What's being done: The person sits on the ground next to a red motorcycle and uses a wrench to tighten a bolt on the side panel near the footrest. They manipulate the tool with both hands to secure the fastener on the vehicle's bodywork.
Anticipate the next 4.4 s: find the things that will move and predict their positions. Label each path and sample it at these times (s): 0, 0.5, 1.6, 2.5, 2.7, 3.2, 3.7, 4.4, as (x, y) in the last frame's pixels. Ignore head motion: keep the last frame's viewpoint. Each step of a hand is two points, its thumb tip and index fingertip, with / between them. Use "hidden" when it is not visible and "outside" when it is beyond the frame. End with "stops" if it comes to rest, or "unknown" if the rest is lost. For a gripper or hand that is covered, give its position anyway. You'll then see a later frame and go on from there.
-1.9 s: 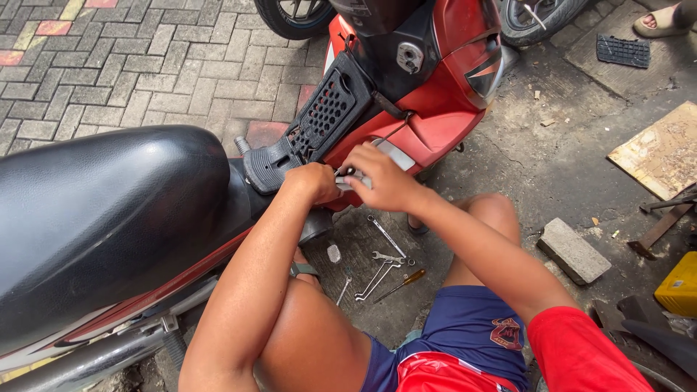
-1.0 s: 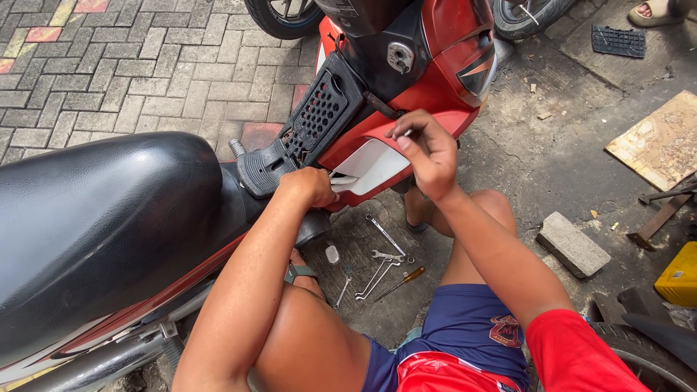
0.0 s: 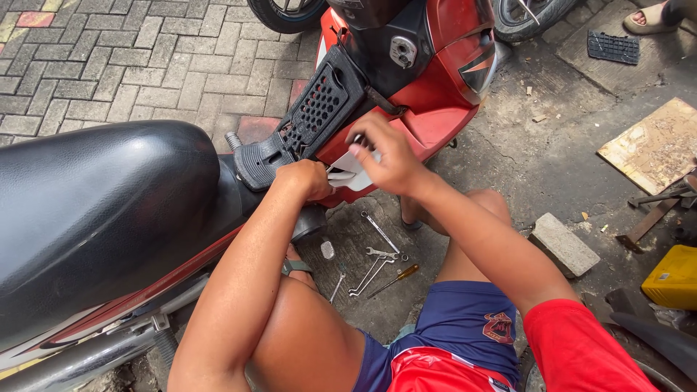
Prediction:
metal socket wrench with extension: (387, 115) (391, 127) (396, 106) (382, 113) (394, 133) (395, 135) (400, 110) (404, 112)
right hand: (350, 146)/(347, 140) (346, 172)/(341, 169) (408, 95)/(401, 87) (373, 127)/(367, 118) (344, 176)/(337, 171) (363, 181)/(359, 182) (405, 118)/(402, 113) (419, 102)/(416, 94)

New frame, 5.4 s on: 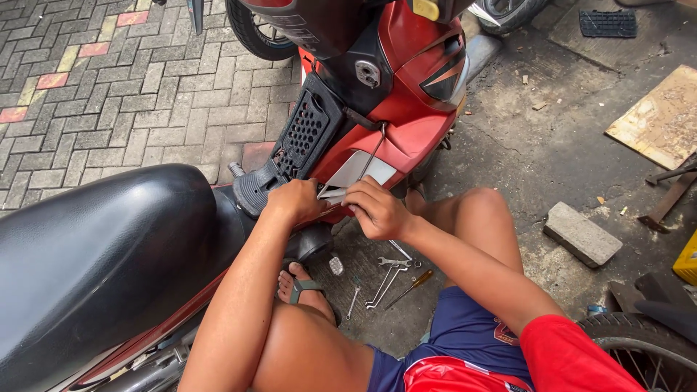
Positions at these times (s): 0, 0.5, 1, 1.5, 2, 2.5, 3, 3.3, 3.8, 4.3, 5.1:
metal socket wrench with extension: (377, 147) (407, 143) (417, 141) (397, 127) (355, 126) (381, 144) (392, 134) (384, 127) (366, 123) (380, 124) (391, 129)
left hand: (326, 205)/(313, 188) (368, 149)/(366, 123) (373, 128)/(375, 121) (368, 120)/(371, 113) (343, 159)/(345, 127) (330, 163)/(327, 157) (330, 168)/(329, 162) stops
right hand: (349, 201)/(343, 205) (420, 178)/(421, 173) (426, 145)/(415, 144) (393, 130)/(394, 132) (353, 135)/(361, 134) (369, 179)/(366, 172) (401, 136)/(395, 139) (391, 119)/(386, 123) (368, 120)/(370, 123) (387, 117)/(386, 121) (408, 119)/(401, 126)

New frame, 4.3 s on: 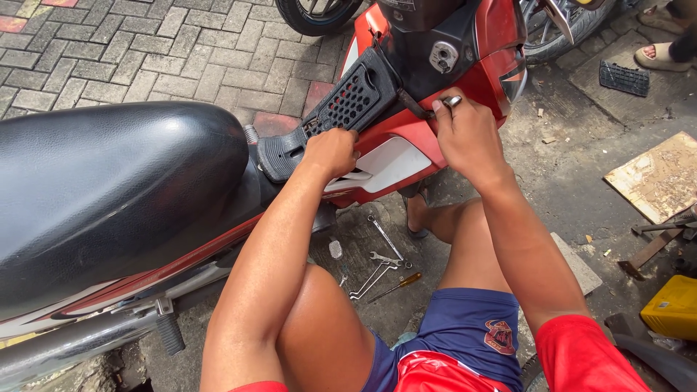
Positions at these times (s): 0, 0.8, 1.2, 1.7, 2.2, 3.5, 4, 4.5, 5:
metal socket wrench with extension: (430, 111) (440, 119) (439, 116) (428, 109) (414, 110) (438, 118) (426, 108) (404, 109) (424, 130)
left hand: (354, 152)/(354, 144) (353, 154)/(353, 147) (353, 155)/(352, 149) (352, 156)/(352, 151) (348, 160)/(349, 153) (343, 164)/(345, 156) (348, 164)/(341, 157) (341, 165)/(342, 158) (342, 166)/(341, 159)
right hand: (441, 105)/(435, 110) (460, 112)/(450, 117) (458, 107)/(451, 111) (437, 98)/(434, 100) (416, 119)/(417, 118) (454, 118)/(445, 118) (431, 90)/(428, 95) (403, 119)/(405, 116) (392, 161)/(396, 155)

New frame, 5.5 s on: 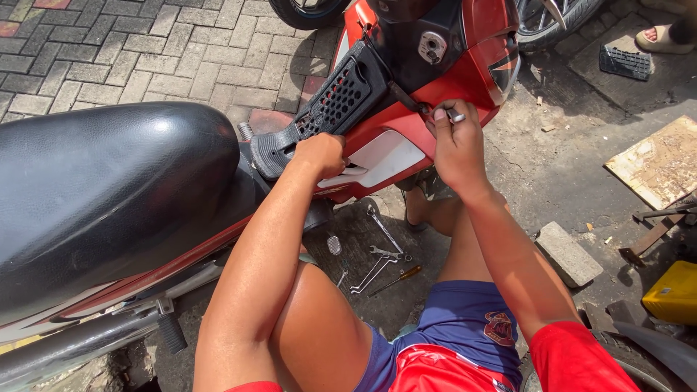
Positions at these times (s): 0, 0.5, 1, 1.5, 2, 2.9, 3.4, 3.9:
metal socket wrench with extension: (428, 111) (418, 99) (420, 106) (408, 123) (409, 123) (422, 106) (398, 98) (408, 123)
right hand: (442, 112)/(435, 113) (421, 83)/(418, 83) (431, 96)/(424, 97) (376, 150)/(378, 144) (375, 153)/(379, 153) (427, 104)/(424, 101) (402, 111)/(397, 103) (375, 161)/(376, 151)

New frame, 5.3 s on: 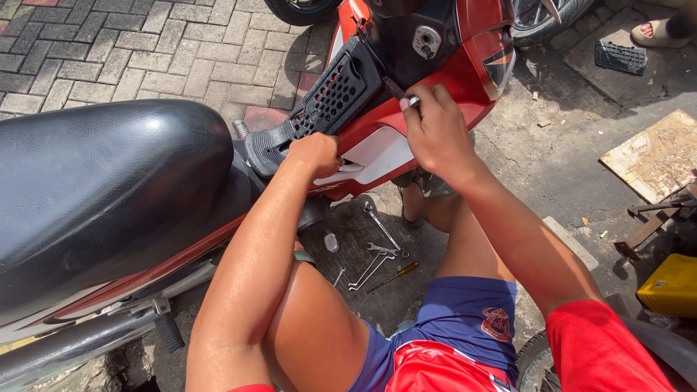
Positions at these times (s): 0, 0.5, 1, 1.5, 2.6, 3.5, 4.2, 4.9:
metal socket wrench with extension: (404, 98) (415, 122) (427, 109) (408, 95) (414, 124) (408, 97) (413, 123) (413, 100)
right hand: (408, 105)/(406, 99) (382, 160)/(391, 150) (433, 111)/(428, 110) (411, 98)/(410, 97) (387, 160)/(392, 148) (413, 95)/(410, 95) (372, 162)/(387, 150) (417, 89)/(419, 92)

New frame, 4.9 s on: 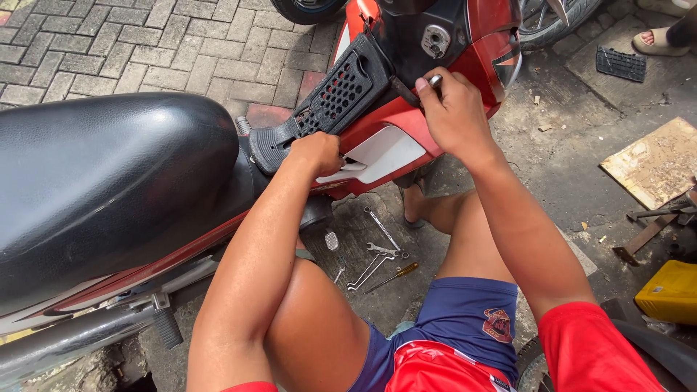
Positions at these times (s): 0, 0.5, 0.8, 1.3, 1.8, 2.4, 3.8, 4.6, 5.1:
metal socket wrench with extension: (418, 97) (404, 101) (414, 119) (427, 116) (420, 99) (412, 117) (413, 95) (414, 118) (420, 103)
right hand: (422, 86)/(424, 90) (384, 124)/(393, 117) (377, 151)/(381, 145) (412, 143)/(416, 139) (426, 93)/(420, 96) (376, 148)/(379, 141) (419, 89)/(416, 92) (393, 154)/(391, 145) (425, 106)/(422, 106)

